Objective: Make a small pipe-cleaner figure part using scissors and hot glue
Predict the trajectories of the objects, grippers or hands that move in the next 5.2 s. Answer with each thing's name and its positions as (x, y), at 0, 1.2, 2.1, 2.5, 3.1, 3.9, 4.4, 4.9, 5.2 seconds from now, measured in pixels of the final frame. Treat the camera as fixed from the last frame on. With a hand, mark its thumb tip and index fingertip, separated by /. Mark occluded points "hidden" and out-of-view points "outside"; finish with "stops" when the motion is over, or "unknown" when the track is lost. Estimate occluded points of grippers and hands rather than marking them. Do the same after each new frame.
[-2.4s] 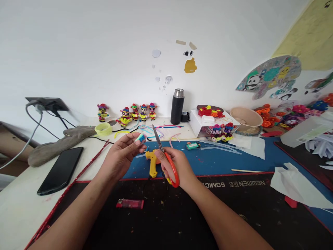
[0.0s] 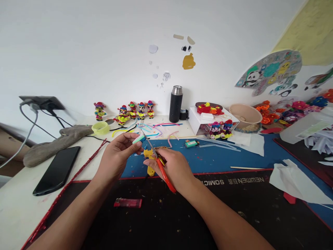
scissors with red and yellow handles: (157, 157) (163, 153) (164, 152) (164, 152) (163, 152) (163, 152) (162, 153) (162, 152) (165, 150)
small blue and pink pipe-cleaner piece: (139, 139) (140, 137) (151, 151) (151, 151) (150, 152) (151, 148) stops
left hand: (143, 142)/(139, 137) (139, 138)/(140, 138) (155, 155)/(156, 149) (152, 153)/(154, 148) (155, 156)/(155, 151) (150, 149)/(150, 149) (151, 150)/(153, 149) (151, 149)/(150, 151) (147, 146)/(146, 149)
right hand: (145, 160)/(153, 163) (153, 148)/(155, 157) (153, 147)/(157, 155) (154, 147)/(157, 156) (153, 147)/(155, 155) (154, 145)/(158, 156) (152, 148)/(157, 157) (155, 146)/(158, 158) (156, 144)/(156, 152)

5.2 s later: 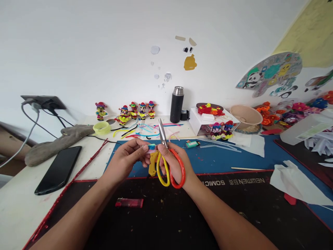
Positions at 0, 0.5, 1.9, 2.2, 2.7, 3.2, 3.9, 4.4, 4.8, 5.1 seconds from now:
small blue and pink pipe-cleaner piece: (152, 148) (153, 152) (152, 152) (153, 149) (152, 152) (153, 151) (156, 153) stops
left hand: (149, 147)/(148, 149) (153, 149)/(151, 154) (155, 154)/(154, 151) (154, 150)/(153, 150) (152, 148)/(153, 152) (153, 146)/(150, 152) (157, 149)/(155, 154) (154, 148)/(154, 155) (157, 151)/(155, 155) (157, 151)/(156, 153)
right hand: (158, 144)/(158, 153) (154, 150)/(157, 156) (157, 147)/(159, 155) (158, 144)/(158, 155) (152, 152)/(157, 158) (161, 142)/(159, 154) (158, 145)/(159, 157) (156, 147)/(159, 158) stops

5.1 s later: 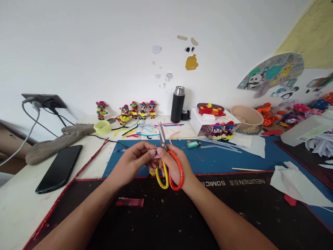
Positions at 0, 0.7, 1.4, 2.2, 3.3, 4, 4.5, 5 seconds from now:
small blue and pink pipe-cleaner piece: (157, 153) (149, 145) (154, 150) (153, 150) (152, 154) (152, 153) (156, 152) (157, 152)
left hand: (158, 151)/(156, 153) (149, 144)/(149, 144) (153, 148)/(153, 149) (153, 147)/(152, 150) (151, 146)/(154, 150) (157, 151)/(156, 152) (156, 150)/(154, 151) (158, 150)/(157, 150)
right hand: (157, 148)/(159, 157) (162, 143)/(156, 152) (158, 145)/(155, 156) (159, 145)/(157, 157) (158, 147)/(157, 157) (155, 147)/(158, 157) (159, 144)/(160, 155) (159, 145)/(162, 156)

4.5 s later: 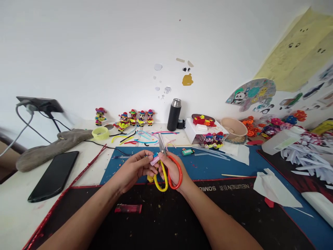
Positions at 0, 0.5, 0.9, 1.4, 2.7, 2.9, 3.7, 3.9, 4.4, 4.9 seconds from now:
scissors with red and yellow handles: (165, 158) (165, 157) (166, 157) (168, 155) (117, 188) (111, 192) (110, 185) stops
small blue and pink pipe-cleaner piece: (155, 159) (156, 159) (156, 160) (155, 157) (105, 132) (109, 133) (118, 134) (119, 134) (120, 136) (124, 137)
yellow hot glue gun: (150, 178) (150, 178) (150, 178) (150, 178) (150, 178) (150, 178) (150, 163) (152, 162) (152, 160) (153, 159)
left hand: (156, 157)/(153, 158) (158, 157)/(156, 157) (162, 165)/(162, 158) (161, 160)/(160, 159) (111, 134)/(109, 127) (115, 135)/(113, 128) (122, 135)/(121, 131) (123, 135)/(122, 132) (125, 136)/(124, 133) (128, 139)/(128, 134)
right hand: (159, 152)/(158, 162) (158, 152)/(160, 163) (157, 153)/(160, 162) (164, 147)/(160, 157) unknown

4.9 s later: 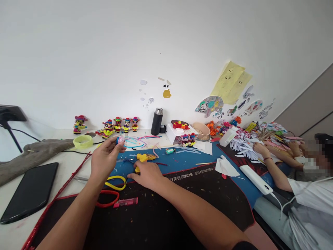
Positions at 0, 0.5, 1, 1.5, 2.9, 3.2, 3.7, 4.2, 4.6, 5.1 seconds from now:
small blue and pink pipe-cleaner piece: (120, 140) (112, 140) (133, 154) (132, 151) (128, 147) (128, 147) (131, 148) stops
yellow hot glue gun: (143, 158) (146, 152) (144, 148) (147, 145) (153, 138) (156, 135) (163, 137) (160, 143) (160, 145) (158, 147)
left hand: (125, 141)/(123, 138) (117, 137)/(117, 139) (136, 153)/(137, 152) (135, 149)/(137, 149) (130, 146)/(131, 145) (130, 146)/(131, 146) (136, 149)/(132, 147) (131, 149)/(129, 146) (130, 149)/(131, 145) (131, 150)/(132, 145)
right hand: (125, 175)/(135, 168) (132, 169)/(136, 162) (134, 163)/(135, 158) (139, 159)/(142, 158) (150, 149)/(149, 148) (153, 141)/(148, 148) (159, 142)/(150, 146) (153, 146)/(146, 157) (150, 149)/(146, 161) (148, 151)/(146, 164)

